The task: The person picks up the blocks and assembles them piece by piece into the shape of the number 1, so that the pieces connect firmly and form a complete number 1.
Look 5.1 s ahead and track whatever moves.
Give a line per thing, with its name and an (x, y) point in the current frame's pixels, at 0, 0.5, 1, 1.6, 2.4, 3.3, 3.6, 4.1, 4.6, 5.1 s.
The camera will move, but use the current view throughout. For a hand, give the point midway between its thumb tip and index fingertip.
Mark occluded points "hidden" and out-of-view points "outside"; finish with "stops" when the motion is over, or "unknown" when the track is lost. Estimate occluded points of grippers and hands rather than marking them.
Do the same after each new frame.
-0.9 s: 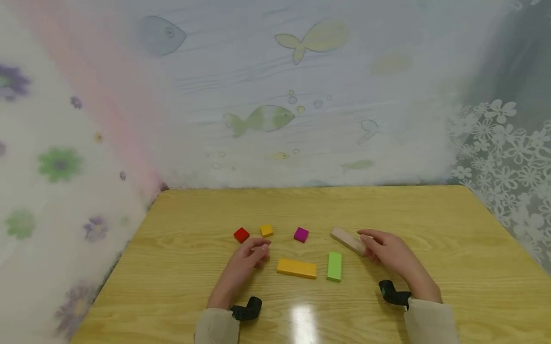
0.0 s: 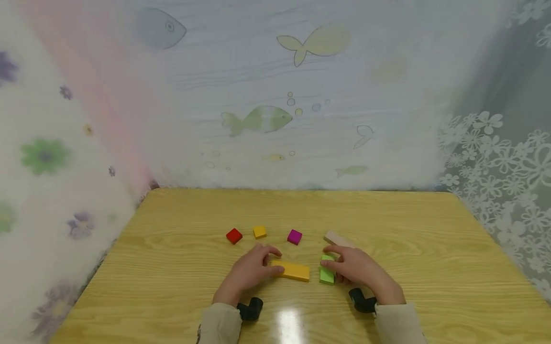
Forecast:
long orange block: (290, 270) (291, 271) (290, 273) (301, 284) stops
light green block: (327, 269) (327, 269) (326, 266) (327, 260) (310, 260) (301, 262) stops
left hand: (281, 262) (281, 267) (281, 269) (290, 280) stops
right hand: (319, 256) (314, 257) (319, 257) (321, 249) (303, 252) (295, 255) stops

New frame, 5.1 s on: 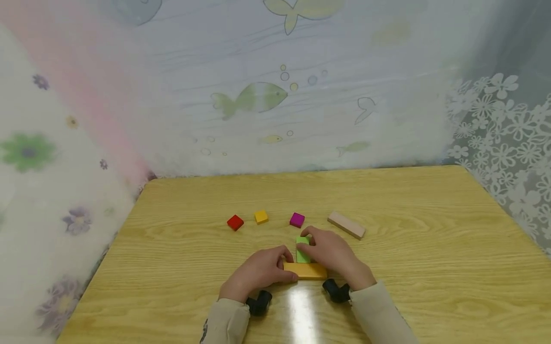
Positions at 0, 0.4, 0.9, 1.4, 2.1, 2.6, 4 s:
long natural wood block: (347, 225) (347, 225) (347, 225) (347, 225) (343, 225) (343, 232) (308, 220)
right hand: (297, 242) (306, 231) (324, 219) (337, 214) (339, 220) (339, 223) (303, 211)

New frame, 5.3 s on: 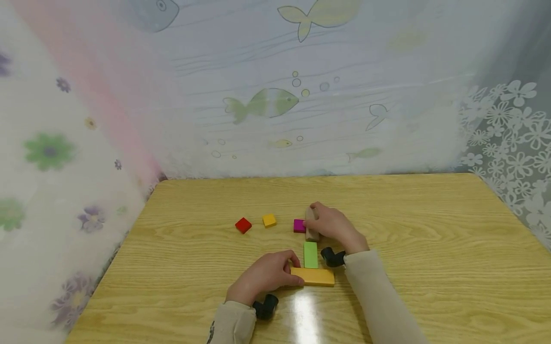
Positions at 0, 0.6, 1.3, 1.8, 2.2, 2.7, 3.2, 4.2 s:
right hand: (304, 213) (301, 216) (302, 217) (303, 218) (303, 218) (303, 215) (300, 213) (290, 217)

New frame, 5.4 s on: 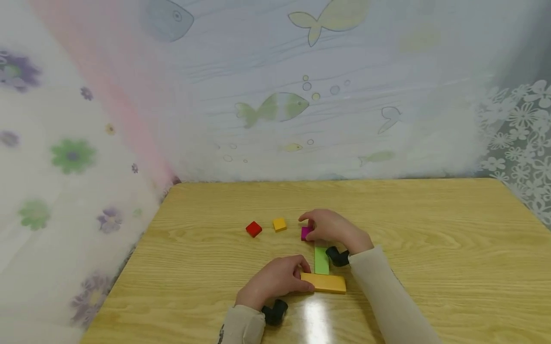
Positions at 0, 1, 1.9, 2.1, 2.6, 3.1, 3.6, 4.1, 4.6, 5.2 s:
small magenta block: (307, 233) (306, 217) (323, 207) (327, 207) (333, 206) (331, 207) (331, 206) (331, 206) (328, 209) (323, 208)
right hand: (299, 230) (301, 218) (318, 206) (322, 206) (327, 206) (328, 206) (328, 205) (326, 206) (326, 204) (322, 205)

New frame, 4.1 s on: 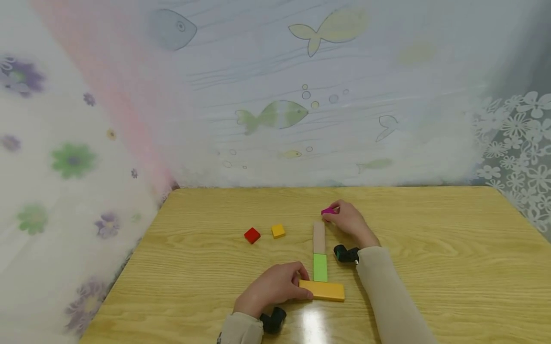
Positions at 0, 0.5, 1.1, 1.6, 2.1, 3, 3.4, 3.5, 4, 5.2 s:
small magenta block: (329, 212) (327, 215) (321, 214) (320, 215) stops

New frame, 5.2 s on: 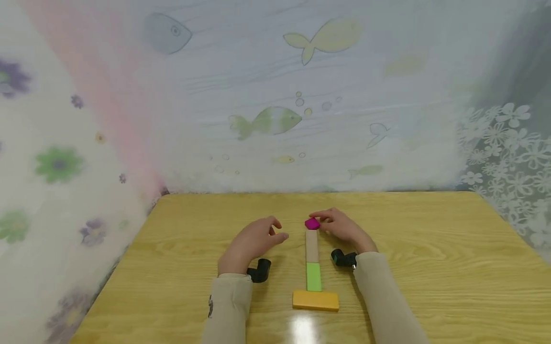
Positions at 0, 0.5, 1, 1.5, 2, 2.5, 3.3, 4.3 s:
small yellow block: (271, 236) (271, 236) (271, 235) (274, 236) (280, 236) (284, 233) stops
left hand: (281, 232) (267, 229) (270, 235) (272, 237) (276, 236) (280, 234) (281, 230) (282, 230)

